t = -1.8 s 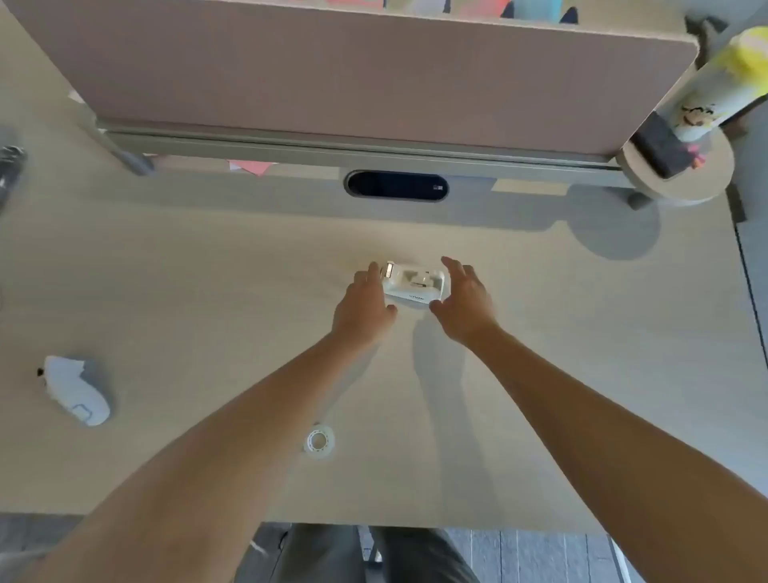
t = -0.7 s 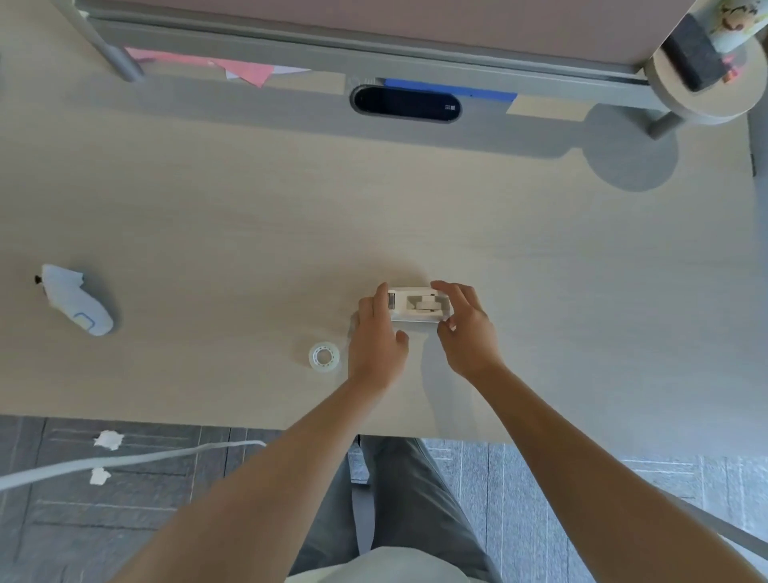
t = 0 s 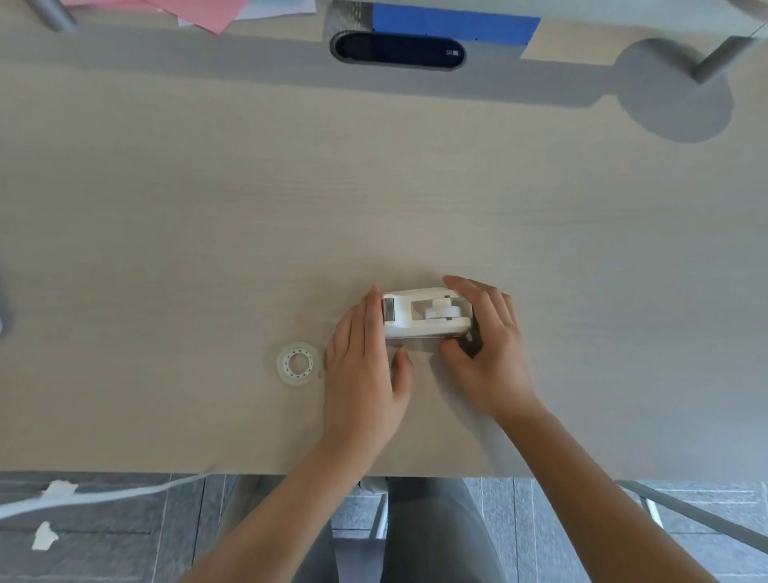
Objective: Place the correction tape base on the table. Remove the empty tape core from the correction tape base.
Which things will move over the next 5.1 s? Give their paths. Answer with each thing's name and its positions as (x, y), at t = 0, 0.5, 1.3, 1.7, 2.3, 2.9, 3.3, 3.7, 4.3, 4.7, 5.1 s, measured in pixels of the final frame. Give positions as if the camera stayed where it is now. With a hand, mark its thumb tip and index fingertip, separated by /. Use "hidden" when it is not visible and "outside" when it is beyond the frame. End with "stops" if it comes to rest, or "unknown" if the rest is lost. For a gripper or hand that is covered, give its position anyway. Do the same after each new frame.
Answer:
white tape dispenser base: (427, 313) (426, 400) (415, 407) stops
empty white tape core ring: (443, 310) (443, 352) (446, 353) (457, 348) (412, 418) (388, 434) (381, 442) (370, 442) (373, 439) (379, 445) (361, 437)
small white square spindle: (440, 308) (443, 366) (453, 362) (457, 360) (411, 432) (386, 449) (378, 456) (368, 457) (370, 452) (376, 458) (369, 460)
left hand: (398, 351)/(370, 294) (415, 405)/(390, 371) (418, 417)/(406, 366) (415, 414)/(404, 365) (392, 437)/(394, 421) (375, 438)/(377, 421) (364, 465)/(369, 440) (353, 468)/(357, 450) (358, 460)/(364, 449) (364, 456)/(367, 459) (352, 457)/(353, 443)
right hand: (454, 340)/(449, 282) (455, 384)/(454, 328) (434, 365)/(428, 352) (472, 358)/(467, 354) (425, 422)/(415, 421) (394, 482)/(388, 449) (391, 467)/(381, 452) (382, 466)/(370, 447) (382, 464)/(375, 439) (391, 474)/(381, 447) (375, 470)/(372, 452)

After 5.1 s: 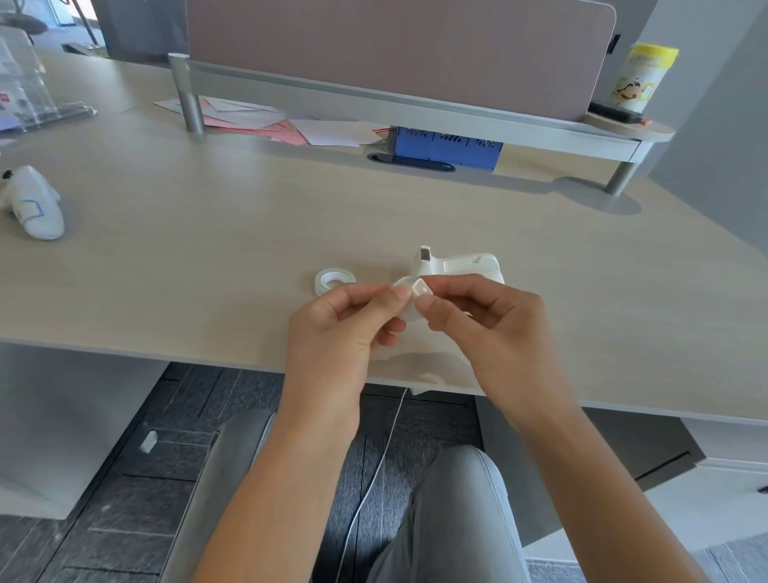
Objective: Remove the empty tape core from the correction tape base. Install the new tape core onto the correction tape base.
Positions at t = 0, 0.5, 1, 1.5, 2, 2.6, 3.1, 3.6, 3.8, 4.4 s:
full clear tape roll: (335, 284) (335, 284) (340, 285) (376, 261) (457, 277) (466, 276) (464, 279) (459, 281) (459, 287) (454, 300)
empty white tape core ring: (407, 297) (366, 320) stops
small white square spindle: (421, 290) (410, 286) (406, 300) (432, 295) (472, 277) (482, 281) (479, 283) (477, 287) (477, 291) (466, 297)
left hand: (402, 293)/(399, 298) (371, 306)/(359, 304) (332, 297)/(341, 281) (362, 262)/(375, 261) (436, 275)/(459, 275) (458, 286)/(473, 276) (456, 298)/(472, 286) (453, 297)/(466, 285) (450, 299)/(468, 287) (444, 300)/(468, 289)
right hand: (428, 297)/(424, 286) (420, 280)/(413, 280) (413, 292)/(410, 294) (432, 304)/(430, 294) (473, 291)/(468, 266) (490, 291)/(490, 267) (489, 292)/(483, 269) (486, 293)/(484, 271) (486, 298)/(476, 276) (483, 307)/(464, 285)

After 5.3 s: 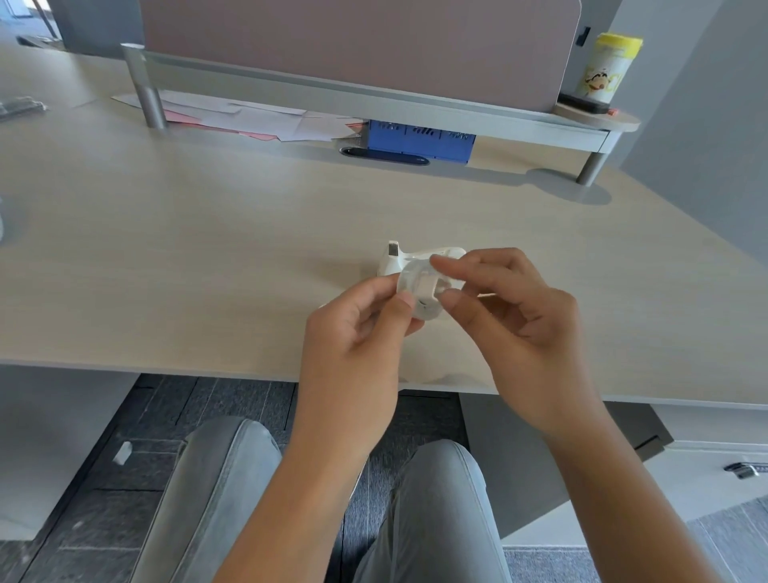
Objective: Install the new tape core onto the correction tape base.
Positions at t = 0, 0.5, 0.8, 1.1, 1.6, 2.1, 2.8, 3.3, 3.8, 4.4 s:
full clear tape roll: (424, 288) (434, 291) (435, 292) (434, 294) (435, 294) (437, 293) (466, 295) (496, 292) (463, 273) (462, 270)
small white square spindle: (431, 287) (438, 293) (440, 294) (437, 296) (439, 295) (440, 294) (463, 297) (494, 294) (468, 276) (460, 271)
left hand: (402, 294)/(430, 280) (441, 299)/(436, 285) (437, 300)/(436, 283) (428, 303)/(428, 286) (429, 303)/(430, 288) (434, 302)/(432, 290) (442, 295)/(442, 275) (477, 290)/(479, 283) (464, 283)/(454, 269) (447, 265)/(448, 256)
right hand: (446, 293)/(441, 256) (459, 302)/(449, 286) (461, 301)/(451, 285) (459, 299)/(449, 285) (456, 299)/(449, 285) (459, 300)/(450, 283) (480, 295)/(468, 283) (513, 297)/(492, 285) (482, 279)/(489, 278) (471, 273)/(461, 266)

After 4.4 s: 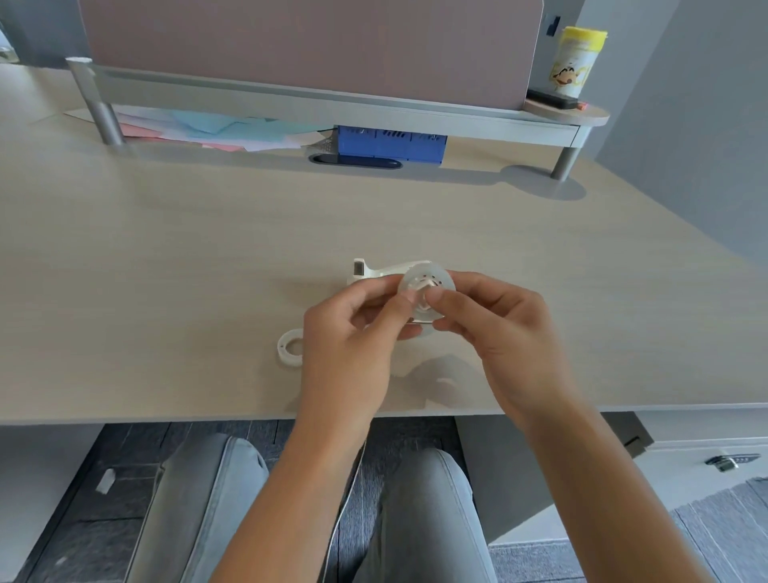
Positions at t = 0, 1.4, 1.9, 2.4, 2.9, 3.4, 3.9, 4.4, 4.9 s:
full clear tape roll: (426, 292) (439, 253) (414, 271) (415, 270) (414, 273) (411, 275) (410, 271) (411, 274) (417, 274)
small white square spindle: (424, 293) (440, 251) (411, 272) (412, 272) (414, 277) hidden hidden hidden hidden
left hand: (410, 288)/(411, 277) (401, 304)/(393, 276) (421, 336)/(402, 296) (425, 337)/(402, 295) (427, 333)/(402, 293) (429, 331)/(402, 287) (398, 254)/(387, 264) (400, 249)/(401, 268) (400, 240)/(400, 254)
right hand: (435, 295)/(424, 287) (444, 254)/(446, 243) (416, 269)/(418, 262) (426, 259)/(415, 254) (423, 263)/(413, 261) (421, 260)/(407, 260) (419, 261)/(409, 259) (423, 266)/(406, 253) (412, 275)/(415, 244)

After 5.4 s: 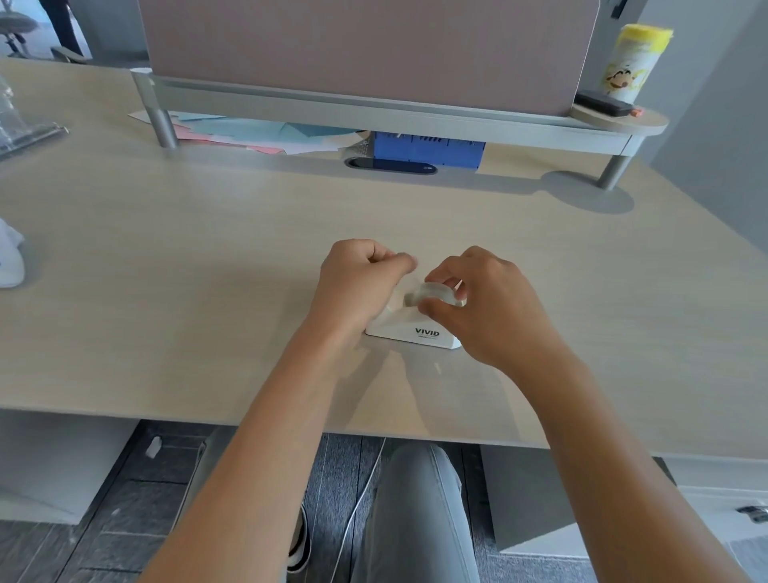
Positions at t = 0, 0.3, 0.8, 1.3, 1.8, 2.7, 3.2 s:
empty white tape core ring: (317, 362) (317, 362) (317, 362) (317, 362) (313, 345) hidden hidden
left hand: (408, 258)/(396, 280) (387, 268)/(381, 278) (348, 268)/(348, 272) (331, 270)/(334, 275) (329, 286)/(326, 290) (363, 312)/(379, 282) (368, 307)/(379, 282)
right hand: (423, 297)/(427, 283) (422, 294)/(429, 276) (408, 278)/(423, 265) (397, 269)/(402, 271) (387, 274)/(404, 270) (431, 264)/(424, 264) (433, 263)/(431, 261)

